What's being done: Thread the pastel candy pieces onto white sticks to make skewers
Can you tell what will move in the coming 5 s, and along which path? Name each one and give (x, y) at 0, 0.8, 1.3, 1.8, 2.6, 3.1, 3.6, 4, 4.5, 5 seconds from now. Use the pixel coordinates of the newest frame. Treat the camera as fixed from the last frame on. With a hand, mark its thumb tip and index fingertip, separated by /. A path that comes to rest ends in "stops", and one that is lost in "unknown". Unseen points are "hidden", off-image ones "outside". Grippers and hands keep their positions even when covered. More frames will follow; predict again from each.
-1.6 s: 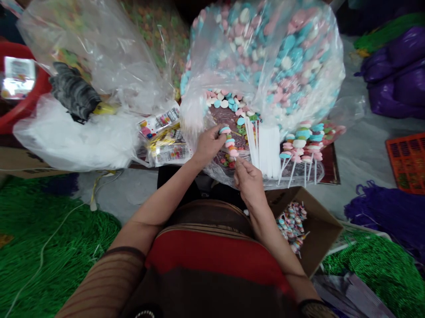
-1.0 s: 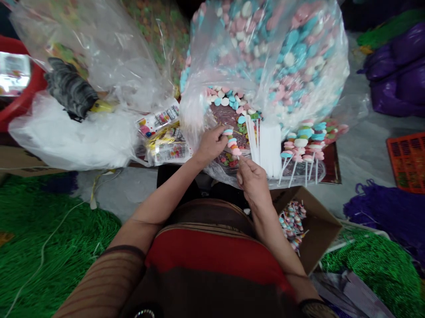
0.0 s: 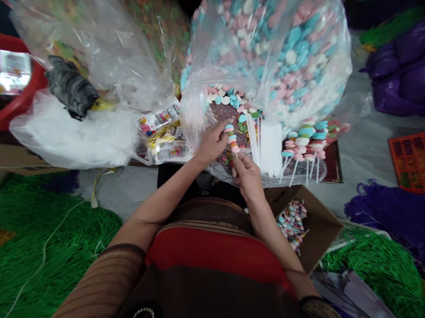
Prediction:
candy skewer with blue top and pink base: (232, 140) (236, 143) (234, 142) (232, 143) (232, 141) (232, 142) (241, 135) (324, 141) (319, 135) (319, 134)
left hand: (223, 133)/(233, 121) (225, 135)/(236, 128) (229, 130)/(236, 122) (228, 126)/(233, 127) (231, 132)/(235, 116) (231, 139)/(238, 121) (223, 131)/(229, 110) (230, 132)/(234, 113) (230, 126)/(230, 114) (229, 129)/(231, 120)
right hand: (232, 155)/(229, 152) (238, 155)/(231, 159) (234, 155)/(228, 155) (233, 157)/(227, 157) (238, 159)/(232, 152) (239, 158)/(234, 152) (245, 156)/(239, 149) (317, 165)/(314, 156) (315, 153)/(312, 143) (269, 138)/(268, 139)

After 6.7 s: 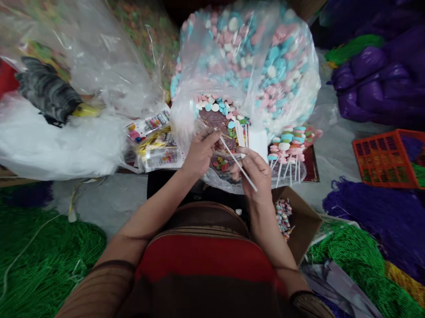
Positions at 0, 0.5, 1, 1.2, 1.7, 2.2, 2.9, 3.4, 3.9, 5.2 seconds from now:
white skewer stick: (238, 163) (252, 172) (238, 158) (237, 158) (236, 158) (239, 155) (237, 155) (241, 155) (239, 155) (235, 160)
blue and white marshmallow: hidden hidden hidden hidden hidden hidden hidden hidden (228, 122) (232, 143)
left hand: (223, 129)/(219, 137) (239, 145)/(239, 145) (235, 145)/(245, 143) (236, 145)/(244, 145) (236, 140)/(239, 145) (212, 115)/(218, 116) (212, 115)/(214, 112) (228, 124)/(230, 122) (227, 125)/(227, 123) (235, 145)/(229, 139)
right hand: (242, 159)/(236, 150) (262, 152)/(248, 159) (237, 164)/(227, 164) (234, 164)/(226, 163) (235, 162)/(230, 163) (236, 157)/(232, 153) (235, 159)/(230, 155) (238, 158)/(232, 154) (236, 157)/(230, 152) (232, 162)/(228, 150)

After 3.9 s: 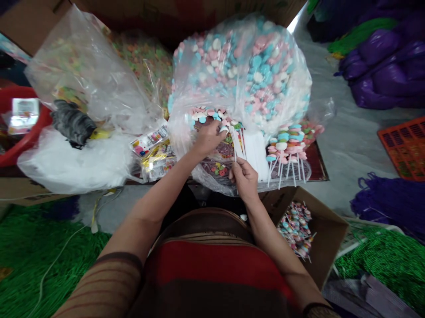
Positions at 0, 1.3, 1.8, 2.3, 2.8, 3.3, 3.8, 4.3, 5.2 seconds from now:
white skewer stick: (236, 159) (231, 164) (227, 165) (238, 156) (236, 157) stops
blue and white marshmallow: (224, 129) (225, 148) (221, 147) (238, 155) (236, 156) stops
left hand: (223, 131)/(222, 130) (228, 150)/(223, 145) (223, 151)/(221, 148) (204, 139)/(208, 141) (198, 143)/(200, 145) (209, 139)/(209, 144) (207, 148)/(204, 149) (198, 140)/(200, 135) (203, 139)/(203, 137)
right hand: (232, 162)/(228, 157) (228, 166)/(224, 155) (225, 165)/(222, 170) (237, 158)/(232, 163) (235, 161)/(230, 167) stops

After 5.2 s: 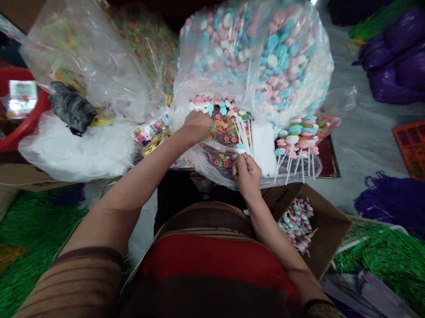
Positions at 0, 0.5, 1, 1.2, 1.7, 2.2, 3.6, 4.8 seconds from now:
white skewer stick: (240, 149) (241, 150) (235, 154) (233, 154) (243, 148) (233, 156) (242, 148) (238, 150)
blue and white marshmallow: (240, 148) (241, 149) (235, 152) (233, 153) (243, 147) (234, 156) (242, 147) (238, 150)
green gummy ring: hidden hidden (214, 122) (222, 128) (242, 142) (233, 151) (242, 142) (238, 145)
green gummy ring: hidden hidden hidden hidden hidden (220, 125) (242, 138) (238, 141)
left hand: (208, 129)/(208, 127) (214, 127)/(213, 130) (224, 125)/(220, 129) (221, 130)/(222, 130) (230, 137)/(227, 139) (217, 121)/(218, 128) (221, 126)/(228, 121) (200, 133)/(197, 133)
right hand: (239, 154)/(232, 159) (239, 155)/(232, 159) (233, 158)/(228, 163) (233, 159)/(228, 164) (242, 154)/(235, 160) (234, 162)/(228, 168) (240, 151)/(232, 156) (237, 154)/(229, 159)

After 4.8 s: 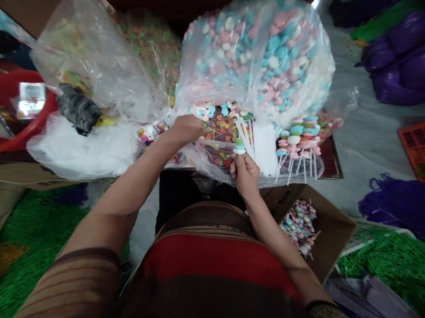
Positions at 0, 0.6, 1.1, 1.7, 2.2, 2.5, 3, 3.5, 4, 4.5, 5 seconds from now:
white skewer stick: (239, 150) (239, 149) (241, 139) (237, 144) (237, 144) (237, 157) (230, 162) (229, 166) (230, 163) (248, 153) (242, 153)
blue and white marshmallow: (239, 150) (239, 148) (241, 134) (236, 140) (236, 140) (237, 155) (231, 164) (231, 167) (230, 163) (248, 152) (242, 153)
green gummy ring: (239, 145) (239, 144) (241, 129) (236, 134) (236, 133) (235, 149) (228, 158) (227, 161) (227, 158) (248, 147) (242, 148)
green gummy ring: (239, 141) (239, 140) (241, 125) (236, 130) (236, 130) (233, 146) (226, 156) (225, 159) (225, 156) (249, 144) (242, 145)
pink marshmallow: hidden hidden (228, 144) (225, 146) (225, 145) (215, 140) (218, 138) (218, 143) (223, 150) (249, 138) (242, 139)
left hand: (201, 133)/(198, 134) (204, 130)/(204, 131) (235, 135)/(229, 141) (225, 136)/(226, 135) (231, 144)/(229, 137) (220, 135)/(217, 132) (215, 131)/(221, 131) (220, 143)/(229, 136) (226, 146)/(234, 142) (218, 132)/(225, 128) (205, 132)/(209, 134)
right hand: (238, 153)/(230, 159) (237, 152)/(231, 156) (232, 140)/(232, 142) (225, 146)/(229, 149) (231, 146)/(227, 147) (234, 162)/(227, 166) (230, 172)/(224, 173) (229, 173)/(223, 178) (227, 169)/(224, 178) (245, 155)/(239, 162) (241, 155)/(234, 160)

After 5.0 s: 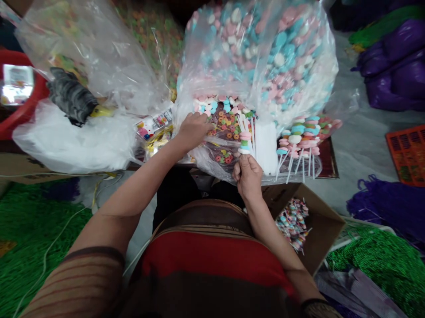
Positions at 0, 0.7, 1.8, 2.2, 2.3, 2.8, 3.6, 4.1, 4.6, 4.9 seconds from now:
white skewer stick: (244, 150) (243, 150) (239, 152) (235, 156) (235, 156) (236, 155) (254, 151) (245, 153) (238, 154) (237, 154)
blue and white marshmallow: (244, 150) (243, 150) (239, 151) (236, 156) (236, 157) (236, 155) (254, 151) (245, 153) (238, 155) (238, 155)
green gummy ring: (244, 145) (243, 145) (237, 146) (233, 152) (233, 152) (235, 151) (254, 145) (244, 148) (236, 149) (236, 150)
green gummy ring: (244, 142) (243, 142) (237, 143) (233, 149) (232, 149) (233, 148) (255, 143) (243, 145) (236, 147) (235, 147)
pink marshmallow: (245, 136) (243, 137) (235, 137) (230, 143) (229, 144) (232, 143) (256, 137) (243, 139) (234, 142) (234, 142)
red gummy ring: hidden hidden (220, 129) (220, 128) (221, 128) (229, 137) (256, 131) (243, 134) (234, 137) (233, 137)
left hand: (205, 128)/(210, 131) (209, 128)/(210, 131) (224, 126)/(218, 127) (223, 129)/(218, 127) (221, 129)/(217, 127) (231, 140)/(226, 138) (227, 136)/(228, 140) (228, 130)/(226, 129) (228, 127)/(223, 123) (228, 129)/(224, 125)
right hand: (243, 152)/(236, 158) (242, 153)/(235, 158) (237, 155)/(231, 162) (235, 162)/(230, 168) (234, 162)/(229, 167) (234, 158)/(228, 165) (251, 153)/(245, 160) (242, 157)/(236, 162) (236, 158)/(231, 165) (236, 158)/(231, 164)

